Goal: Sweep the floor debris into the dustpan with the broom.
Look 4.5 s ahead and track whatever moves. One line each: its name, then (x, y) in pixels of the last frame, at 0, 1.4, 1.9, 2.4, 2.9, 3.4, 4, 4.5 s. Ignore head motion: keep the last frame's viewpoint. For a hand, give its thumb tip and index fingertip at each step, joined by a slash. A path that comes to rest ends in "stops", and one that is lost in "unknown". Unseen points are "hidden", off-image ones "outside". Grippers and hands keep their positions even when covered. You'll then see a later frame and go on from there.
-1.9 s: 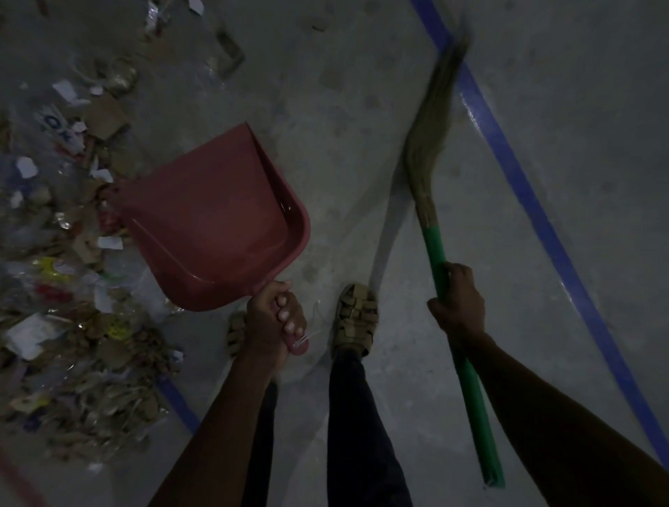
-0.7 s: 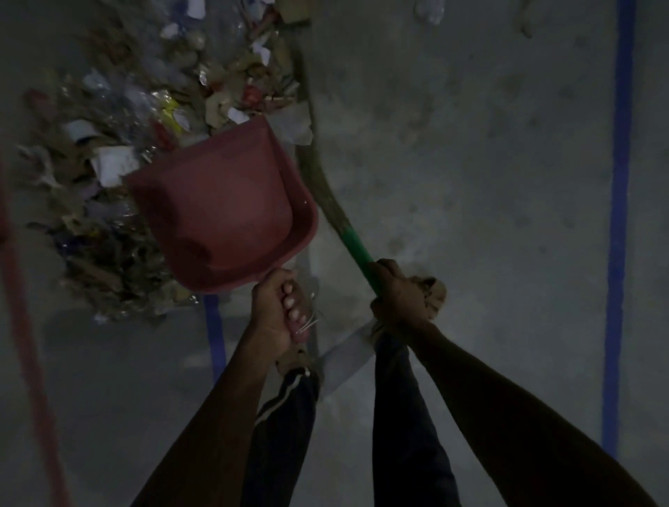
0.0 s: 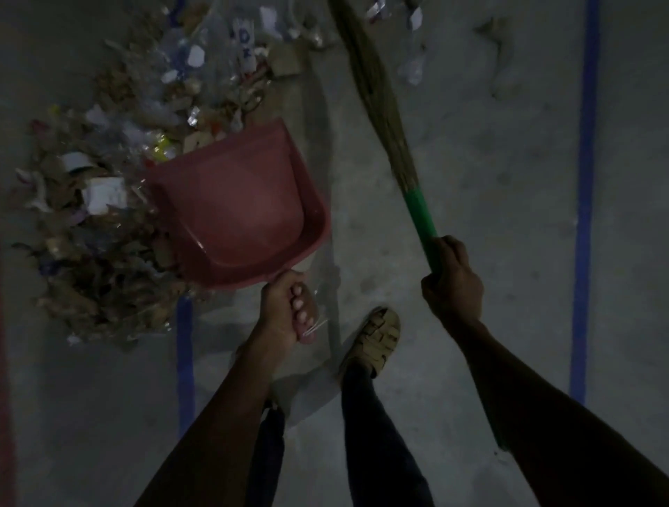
red plastic dustpan: (240, 207) (382, 41) (326, 22) (313, 9) (337, 59) (422, 77) (427, 95) (433, 105)
grass broom with green handle: (418, 209) (466, 96) (498, 35) (435, 58) (439, 42) (523, 60) (586, 70) (607, 125)
pile of paper and plastic debris: (131, 162) (256, 59) (214, 5) (188, 5) (203, 23) (252, 87) stops
left hand: (305, 280)/(295, 293) (425, 122)/(422, 121) (386, 95)/(383, 90) (385, 76)/(382, 74) (414, 119)/(418, 121) (497, 130)/(509, 135) (494, 156)/(503, 161) (496, 169)/(499, 177)
right hand: (431, 281)/(432, 241) (494, 152)/(483, 120) (531, 98)/(523, 58) (484, 97)/(463, 70) (503, 90)/(476, 59) (605, 96)/(567, 74) (632, 136)/(610, 100) (631, 187)/(624, 158)

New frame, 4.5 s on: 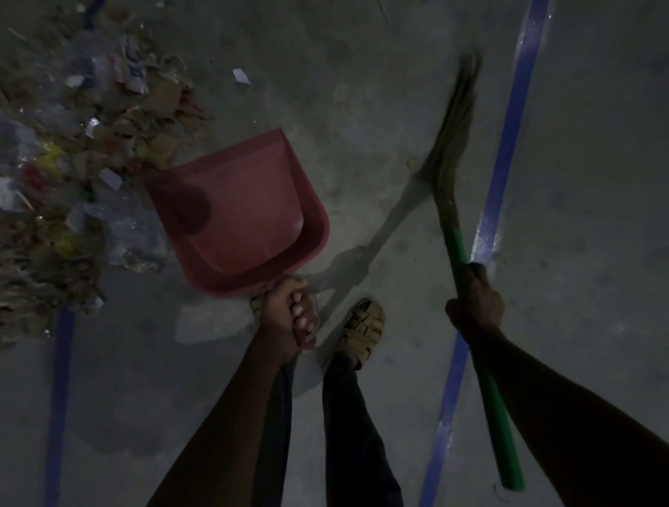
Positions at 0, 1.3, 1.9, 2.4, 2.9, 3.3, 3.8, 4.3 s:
red plastic dustpan: (243, 215) (258, 236) (179, 247) (115, 259) (68, 242) (92, 191) (211, 50) outside
grass broom with green handle: (454, 243) (408, 253) (345, 212) (247, 222) (219, 168) (248, 125) (407, 29) (418, 33)
pile of paper and plastic debris: (68, 167) (68, 167) (68, 167) outside (73, 190) stops
left hand: (306, 284)/(295, 298) (315, 303)/(306, 317) (254, 300)/(242, 316) (202, 298)/(183, 314) (163, 272)/(146, 288) (184, 230)/(168, 245) (294, 96)/(288, 92) (327, 69)/(320, 69)
right hand: (458, 309)/(461, 277) (406, 313)/(411, 279) (358, 274)/(359, 235) (276, 275)/(267, 240) (263, 232)/(248, 193) (285, 193)/(274, 154) (428, 98)/(430, 59) (431, 90)/(430, 59)

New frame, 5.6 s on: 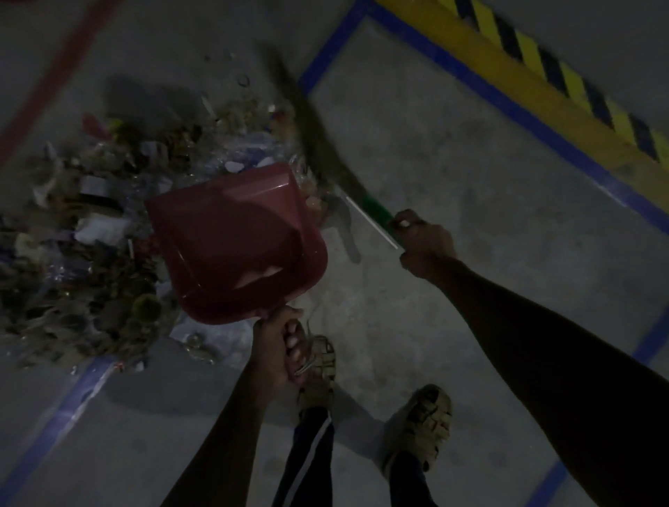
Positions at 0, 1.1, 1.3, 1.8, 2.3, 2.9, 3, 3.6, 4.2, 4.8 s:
red plastic dustpan: (238, 245) (230, 299) (233, 297) (259, 311) (284, 333) (271, 390) (257, 397) outside outside outside
grass broom with green handle: (373, 209) (378, 297) (378, 296) (460, 325) (418, 343) (430, 372) (415, 374) (197, 378) outside outside
pile of paper and plastic debris: (125, 230) (116, 251) (121, 250) (140, 271) (156, 291) (149, 237) stops
left hand: (302, 314)/(290, 333) (299, 366)/(287, 385) (305, 365)/(292, 387) (323, 378)/(314, 403) (345, 403)/(340, 440) (346, 458)/(334, 493) (330, 459)/(317, 494) outside outside outside
right hand: (407, 255)/(397, 220) (424, 352)/(402, 317) (425, 363)/(405, 325) (475, 409)/(472, 372) (458, 424)/(443, 380) (445, 441)/(447, 403) (431, 448)/(433, 405) (211, 448)/(226, 392) (11, 409)/(22, 363) outside

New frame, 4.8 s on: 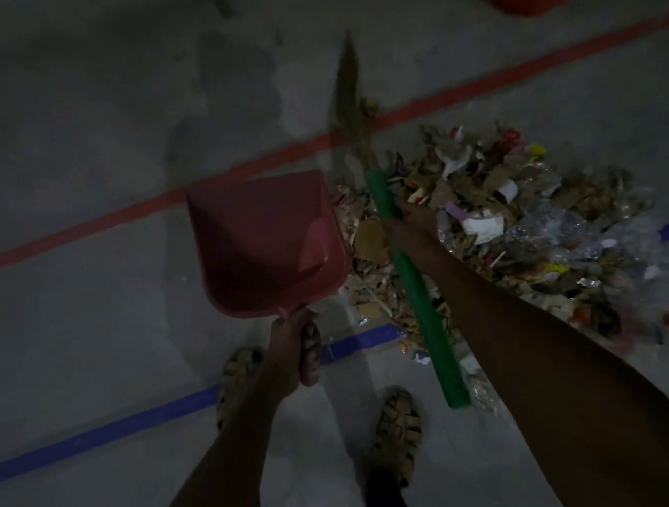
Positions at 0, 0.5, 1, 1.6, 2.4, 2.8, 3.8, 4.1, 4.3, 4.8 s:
red plastic dustpan: (270, 245) (199, 227) (176, 227) (199, 261) (285, 309) (290, 324) (302, 304) (303, 300) stops
grass broom with green handle: (386, 207) (383, 261) (303, 277) (331, 328) (429, 316) (408, 315) (375, 329) (418, 333) (408, 333) (408, 336)
pile of paper and plastic debris: (512, 240) (512, 240) (512, 240) (512, 240) (512, 240) (512, 240) (460, 264) stops
left hand: (316, 319)/(305, 339) (227, 311)/(205, 321) (208, 312)/(186, 322) (225, 337)/(207, 349) (275, 374)/(261, 379) (279, 388)/(263, 391) (280, 350)/(271, 355) (277, 343)/(268, 345) (280, 339)/(271, 344) (281, 346)/(272, 346)
right hand: (385, 221)/(387, 205) (369, 318)/(378, 304) (300, 331)/(312, 306) (337, 387)/(342, 353) (418, 378)/(436, 345) (390, 356)/(415, 340) (381, 381)/(383, 349) (413, 383)/(421, 354) (407, 383)/(411, 353) (407, 384)/(414, 357)

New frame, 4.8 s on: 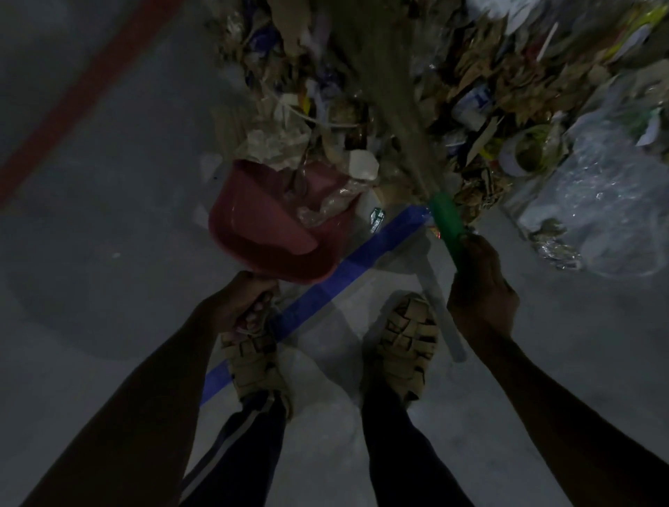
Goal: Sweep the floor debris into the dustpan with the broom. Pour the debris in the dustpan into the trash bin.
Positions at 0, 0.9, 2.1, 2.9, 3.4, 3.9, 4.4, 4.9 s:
red plastic dustpan: (284, 222) (286, 202) (287, 194) (282, 152) hidden hidden hidden hidden
grass broom with green handle: (445, 213) (443, 185) (417, 236) (421, 231) hidden hidden hidden hidden
pile of paper and plastic debris: (481, 94) (477, 102) (518, 107) (569, 52) stops
left hand: (276, 293)/(261, 300) (273, 265)/(258, 268) (286, 252)/(274, 256) (304, 242)/(283, 249) unknown
right hand: (464, 278)/(465, 239) (461, 249)/(462, 205) (453, 309)/(445, 263) (468, 337)/(458, 271) unknown

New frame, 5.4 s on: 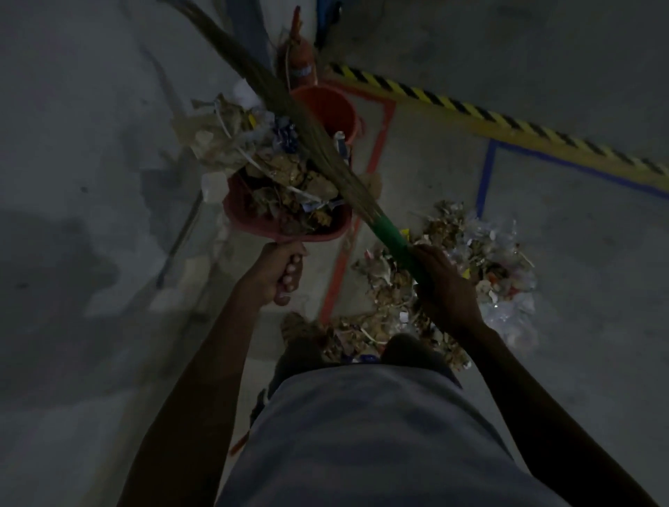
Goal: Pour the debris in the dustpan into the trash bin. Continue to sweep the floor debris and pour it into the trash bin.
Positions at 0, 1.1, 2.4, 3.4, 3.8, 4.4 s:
red plastic dustpan: (286, 201) (303, 72) (306, 99) (311, 125) (325, 144) (310, 189)
grass broom with green handle: (384, 229) (358, 98) (367, 103) (375, 198) (349, 218) (365, 249)
left hand: (305, 256)/(290, 263) (304, 111)/(296, 103) (311, 115)/(307, 114) (320, 150)/(316, 163) (331, 172)/(326, 183) (320, 215)/(314, 226)
right hand: (421, 289)/(411, 249) (373, 138)/(368, 110) (366, 134)/(372, 113) (366, 220)/(380, 209) (345, 232)/(351, 223) (352, 272)/(365, 255)

